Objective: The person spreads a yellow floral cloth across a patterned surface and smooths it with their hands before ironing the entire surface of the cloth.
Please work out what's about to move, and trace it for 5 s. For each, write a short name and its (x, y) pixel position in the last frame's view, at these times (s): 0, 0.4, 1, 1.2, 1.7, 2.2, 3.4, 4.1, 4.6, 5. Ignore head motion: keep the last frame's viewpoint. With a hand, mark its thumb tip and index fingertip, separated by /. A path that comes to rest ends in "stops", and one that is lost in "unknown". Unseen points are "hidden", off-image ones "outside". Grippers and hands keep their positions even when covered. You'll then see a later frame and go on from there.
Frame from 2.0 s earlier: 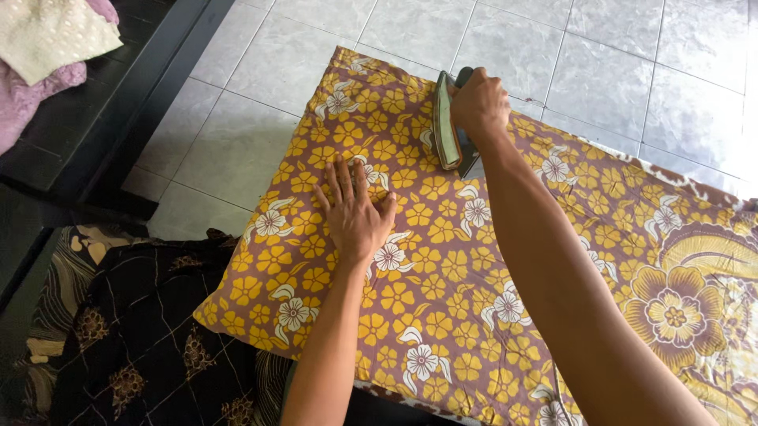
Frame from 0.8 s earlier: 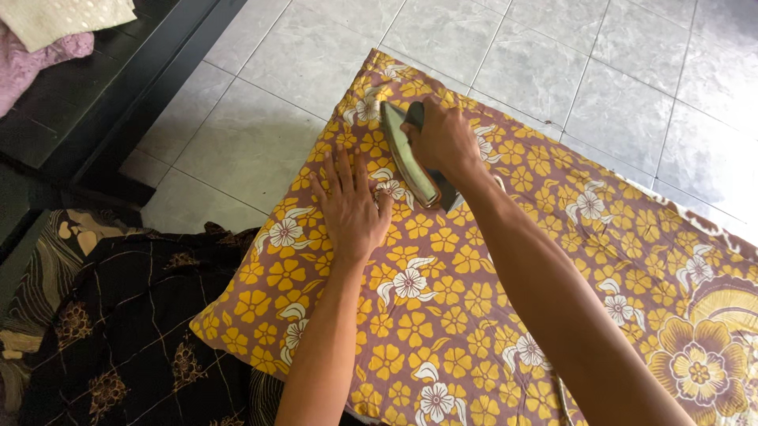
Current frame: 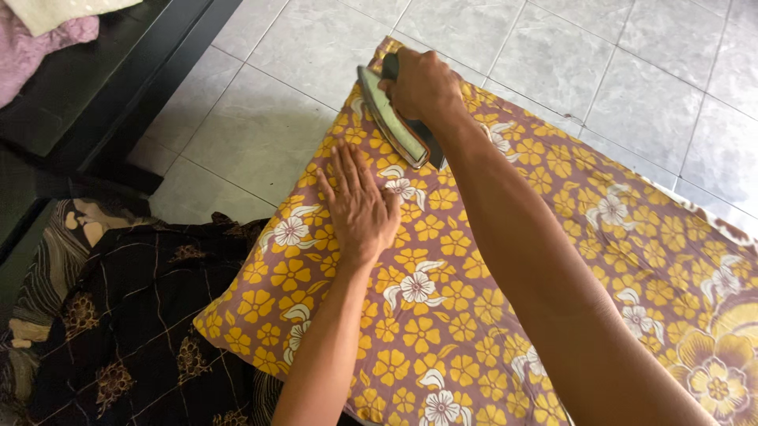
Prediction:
green and black clothes iron: (399, 116) (397, 151) (542, 197) (563, 231) (525, 183) (523, 141) (581, 169) (537, 181) (518, 160) (575, 235)
left hand: (384, 187)/(347, 145) (382, 190)/(353, 148) (399, 194)/(361, 154) (397, 194)/(358, 154) (457, 202)/(432, 157) (457, 204)/(428, 157) (448, 203)/(421, 158) (452, 205)/(420, 159) (445, 203)/(417, 158) (439, 204)/(410, 157)
right hand: (379, 86)/(404, 69) (385, 124)/(410, 99) (543, 162)/(569, 159) (568, 199)/(591, 195) (527, 151)/(552, 141) (534, 102)/(554, 104) (599, 133)/(613, 140) (543, 148)/(566, 145) (518, 126)/(541, 121) (569, 216)/(584, 202)

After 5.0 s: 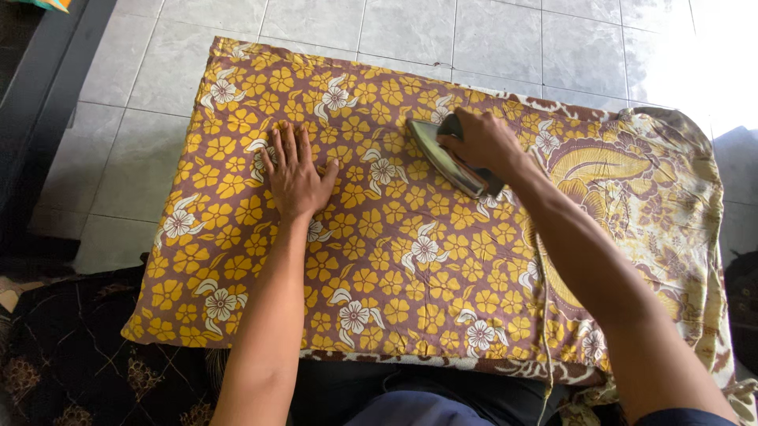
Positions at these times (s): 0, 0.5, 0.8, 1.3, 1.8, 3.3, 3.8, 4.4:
green and black clothes iron: (454, 157) (353, 137) (349, 140) (502, 178) (456, 199) (524, 240) (471, 255) (273, 246)
left hand: (334, 161)/(298, 128) (323, 149)/(288, 122) (316, 147)/(287, 122) (327, 163)/(286, 127) (302, 199)/(275, 168) (257, 210)/(228, 185) (217, 233)/(165, 215) (180, 242)/(165, 216)
right hand: (440, 142)/(454, 129) (334, 128)/(347, 110) (331, 128)/(341, 107) (490, 160)/(502, 148) (444, 186)/(455, 171) (514, 223)/(520, 213) (463, 246)/(472, 235) (247, 242)/(259, 222)

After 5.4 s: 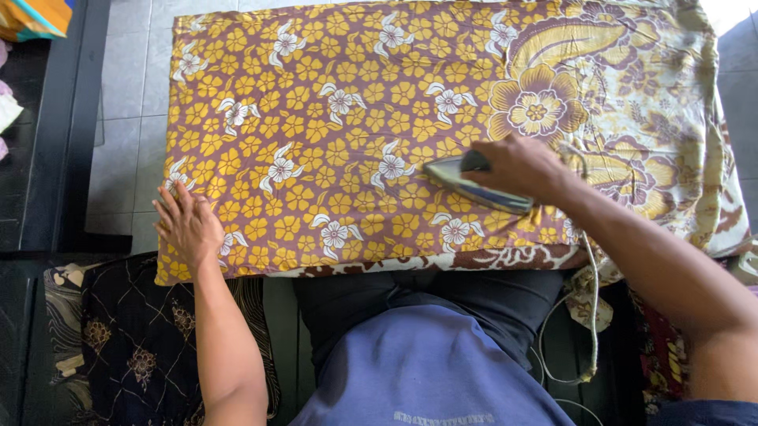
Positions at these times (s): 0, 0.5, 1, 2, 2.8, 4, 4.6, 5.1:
green and black clothes iron: (480, 182) (483, 205) (320, 229) (372, 225) (517, 211) (324, 146) (517, 134) (471, 117)
left hand: (199, 193)/(173, 180) (195, 187)/(172, 176) (155, 208)/(156, 178) (312, 173)/(286, 153) (395, 205)/(366, 164) (248, 203)/(206, 187) (276, 170)/(234, 158) (327, 157)/(293, 134)
right hand: (466, 176)/(471, 164) (472, 196)/(478, 189) (289, 224)/(309, 203) (357, 224)/(371, 204) (513, 190)/(532, 186) (297, 133)/(315, 112) (505, 108)/(525, 106) (461, 91)/(480, 89)

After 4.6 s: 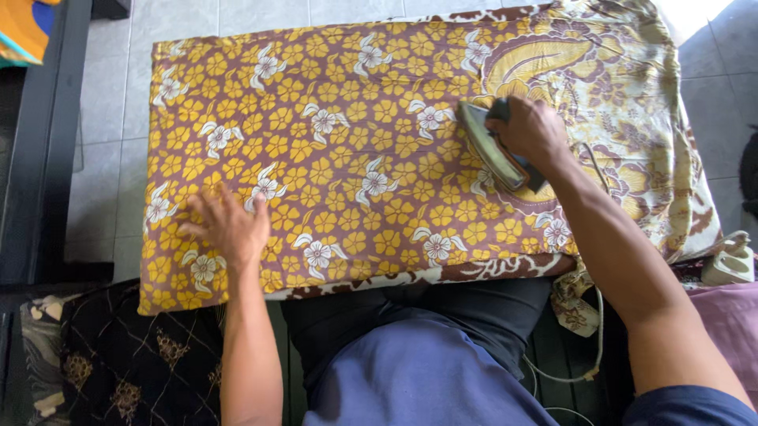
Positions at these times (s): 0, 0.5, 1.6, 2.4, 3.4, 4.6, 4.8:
green and black clothes iron: (499, 146) (453, 130) (539, 138) (566, 134) (418, 192) stops
left hand: (260, 192)/(216, 182) (311, 176)/(276, 154) (310, 176)/(275, 155) (321, 183)/(296, 161) (333, 123)/(319, 97) (345, 75)/(318, 46) (346, 68)/(313, 39)
right hand: (486, 122)/(505, 118) (441, 106)/(460, 104) (531, 113)/(552, 111) (604, 99)/(580, 114) (524, 149)/(529, 143) (592, 21)/(604, 2) (580, 3)/outside

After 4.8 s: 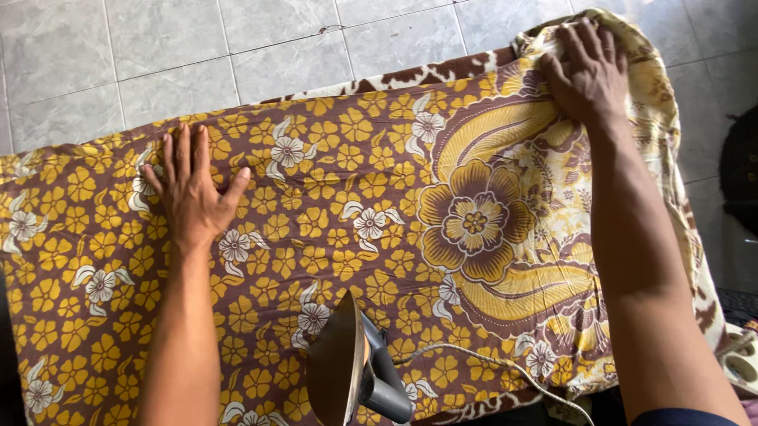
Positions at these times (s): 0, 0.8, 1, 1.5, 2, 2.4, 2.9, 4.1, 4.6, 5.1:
green and black clothes iron: (354, 364) (354, 364) (361, 370) (209, 318) (140, 297) (270, 267) (407, 277) (280, 340) (459, 290) (283, 187)
yellow floral cloth: (332, 263) (322, 286) stops
left hand: (249, 171)/(201, 129) (204, 207)/(160, 170) (144, 286)/(95, 262) (67, 364)/(3, 351) (60, 378)/outside (72, 367)/(6, 354) (95, 345)/(45, 323) (113, 338)/(65, 314) (142, 305)/(91, 281) (248, 251)/(212, 214)
right hand: (547, 56)/(566, 24) (454, 404)/(436, 348) (392, 408)/(397, 362) (196, 322)/(208, 281) (109, 290)/(108, 258) (259, 258)/(269, 223) (394, 262)/(416, 235) (260, 334)/(278, 297) (449, 258)/(473, 233) (267, 163)/(289, 143)

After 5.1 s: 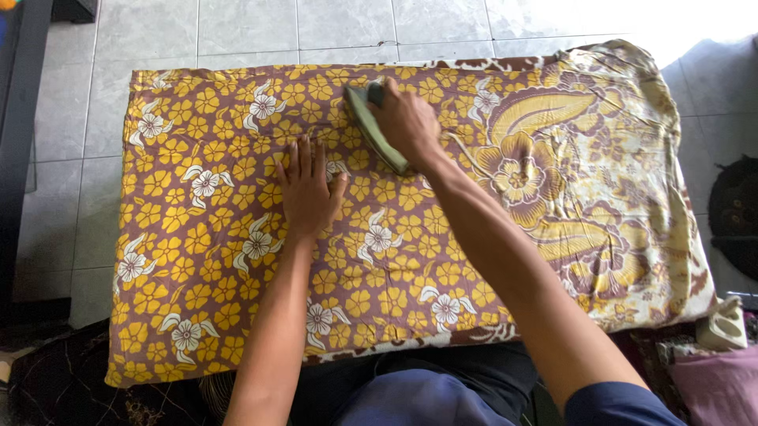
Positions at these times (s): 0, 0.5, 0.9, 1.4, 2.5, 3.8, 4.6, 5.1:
green and black clothes iron: (378, 127) (376, 107) (481, 108) (550, 114) (470, 161) (552, 115) (644, 128) (673, 173)
left hand: (342, 175)/(317, 143) (342, 176)/(318, 143) (342, 175)/(314, 143) (341, 176)/(314, 143) (340, 174)/(310, 141) (466, 169)/(449, 125) stops
right hand: (372, 103)/(389, 92) (371, 80)/(386, 73) (488, 77)/(502, 73) (560, 82)/(579, 87) (465, 150)/(474, 131) (571, 82)/(584, 86) (680, 95)/(691, 111) (702, 141)/(715, 156)

